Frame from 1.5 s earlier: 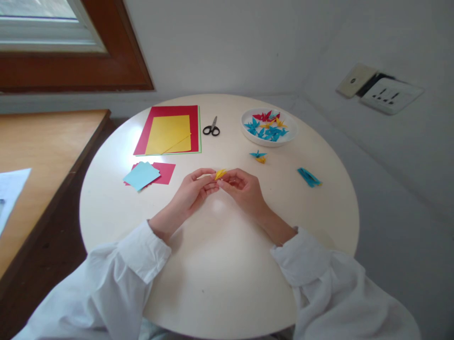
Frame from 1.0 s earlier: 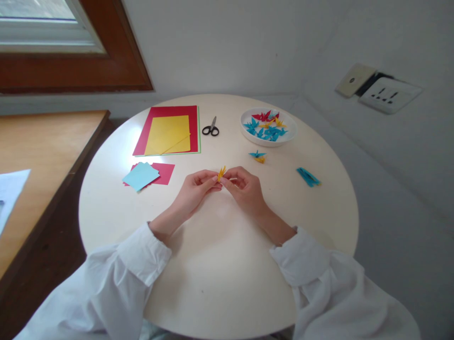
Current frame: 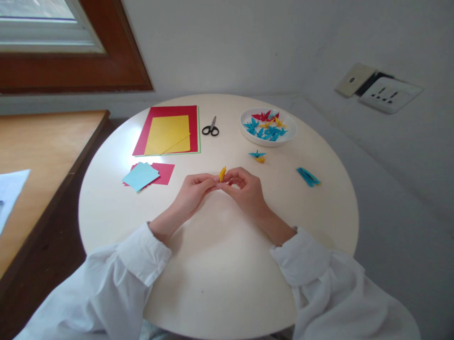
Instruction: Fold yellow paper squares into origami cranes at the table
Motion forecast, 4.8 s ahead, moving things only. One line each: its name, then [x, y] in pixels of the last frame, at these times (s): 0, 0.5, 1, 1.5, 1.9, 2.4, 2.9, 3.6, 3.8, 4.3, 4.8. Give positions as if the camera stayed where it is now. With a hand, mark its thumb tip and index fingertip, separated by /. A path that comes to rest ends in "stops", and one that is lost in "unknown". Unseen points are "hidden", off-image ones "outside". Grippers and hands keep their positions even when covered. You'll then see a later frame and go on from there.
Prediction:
yellow origami crane: [223, 174] [219, 174] [217, 174] [218, 174] [218, 173] [217, 174] [215, 175] [215, 180] [215, 181] [216, 179] [215, 186]
left hand: [221, 180]/[224, 187] [222, 180]/[221, 180] [221, 180]/[220, 180] [221, 179]/[218, 181] [220, 178]/[217, 171] [220, 179]/[219, 179] [219, 177]/[216, 183] [215, 171]/[215, 182] [215, 172]/[215, 181] [212, 167]/[209, 183] [221, 177]/[218, 194]
right hand: [217, 184]/[224, 181] [222, 180]/[221, 180] [221, 180]/[218, 180] [220, 180]/[223, 180] [218, 180]/[226, 177] [217, 180]/[221, 182] [216, 182]/[218, 184] [214, 187]/[217, 191] [215, 186]/[220, 194] [216, 186]/[222, 193] [215, 183]/[221, 201]

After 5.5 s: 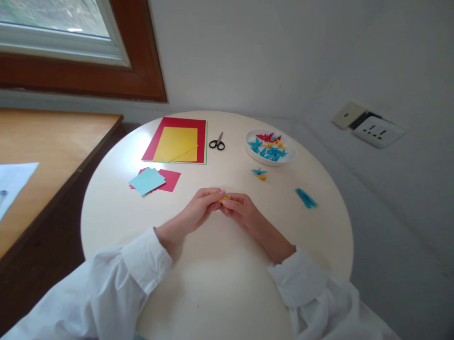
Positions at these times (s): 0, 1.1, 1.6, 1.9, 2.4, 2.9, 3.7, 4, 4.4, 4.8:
yellow origami crane: [223, 199] [227, 202] [226, 202] [227, 202] [231, 198] [225, 206] [225, 204] [225, 204] [226, 193] [227, 191]
left hand: [228, 193]/[216, 207] [230, 199]/[215, 212] [229, 198]/[214, 212] [229, 199]/[214, 213] [221, 188]/[211, 204] [231, 196]/[216, 213] [230, 198]/[220, 211] [229, 198]/[222, 211] [220, 183]/[214, 199] [227, 192]/[228, 196]
right hand: [221, 202]/[229, 212] [226, 205]/[234, 216] [227, 206]/[236, 217] [227, 207]/[236, 218] [234, 200]/[243, 212] [223, 205]/[227, 214] [224, 206]/[235, 217] [225, 206]/[235, 217] [229, 195]/[234, 209] [222, 196]/[229, 208]

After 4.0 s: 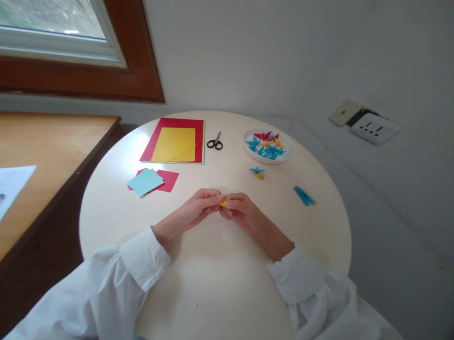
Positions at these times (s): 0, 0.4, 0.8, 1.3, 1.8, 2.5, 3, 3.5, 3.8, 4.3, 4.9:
yellow origami crane: [223, 203] [224, 192] [225, 190] [222, 188] [224, 193] [224, 195] stops
left hand: [226, 197]/[220, 210] [217, 182]/[212, 198] [224, 191]/[226, 195] [222, 189]/[225, 193] [225, 192]/[228, 193] [226, 194]/[228, 198] [226, 195]/[227, 200] [225, 193]/[225, 199] [224, 196]/[227, 198] stops
right hand: [223, 205]/[233, 215] [226, 194]/[232, 208] [219, 195]/[227, 207] [226, 192]/[230, 200] [229, 195]/[223, 187] [227, 194]/[226, 192] stops

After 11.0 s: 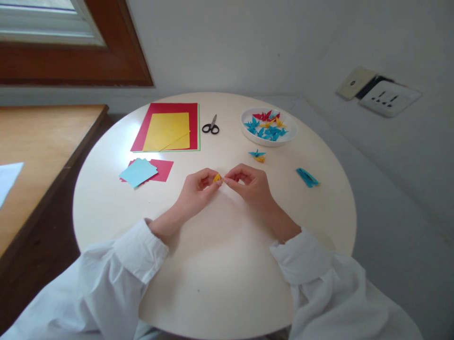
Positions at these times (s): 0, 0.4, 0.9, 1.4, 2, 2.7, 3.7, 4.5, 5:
right hand: [224, 179]/[227, 182] [224, 179]/[228, 180] [221, 180]/[225, 182] [222, 180]/[225, 182] [222, 182]/[223, 184] [216, 184]/[218, 182] [214, 185]/[216, 184] [217, 181]/[218, 185] [217, 183]/[218, 188]

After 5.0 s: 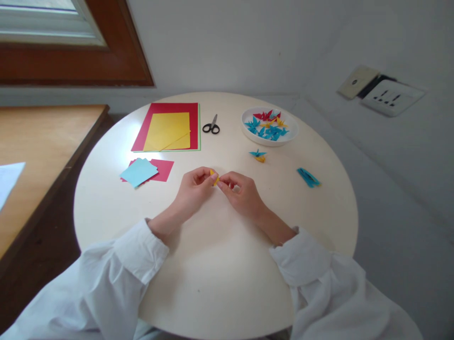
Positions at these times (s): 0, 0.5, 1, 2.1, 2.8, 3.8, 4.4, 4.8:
left hand: [220, 176]/[217, 180] [221, 174]/[221, 176] [216, 177]/[215, 180] [214, 171]/[215, 178] [216, 175]/[216, 180] [206, 168]/[208, 173] stops
right hand: [218, 183]/[219, 188] [220, 179]/[221, 183] [218, 184]/[218, 189] [221, 178]/[226, 179] [218, 176]/[218, 178] [224, 172]/[225, 177] stops

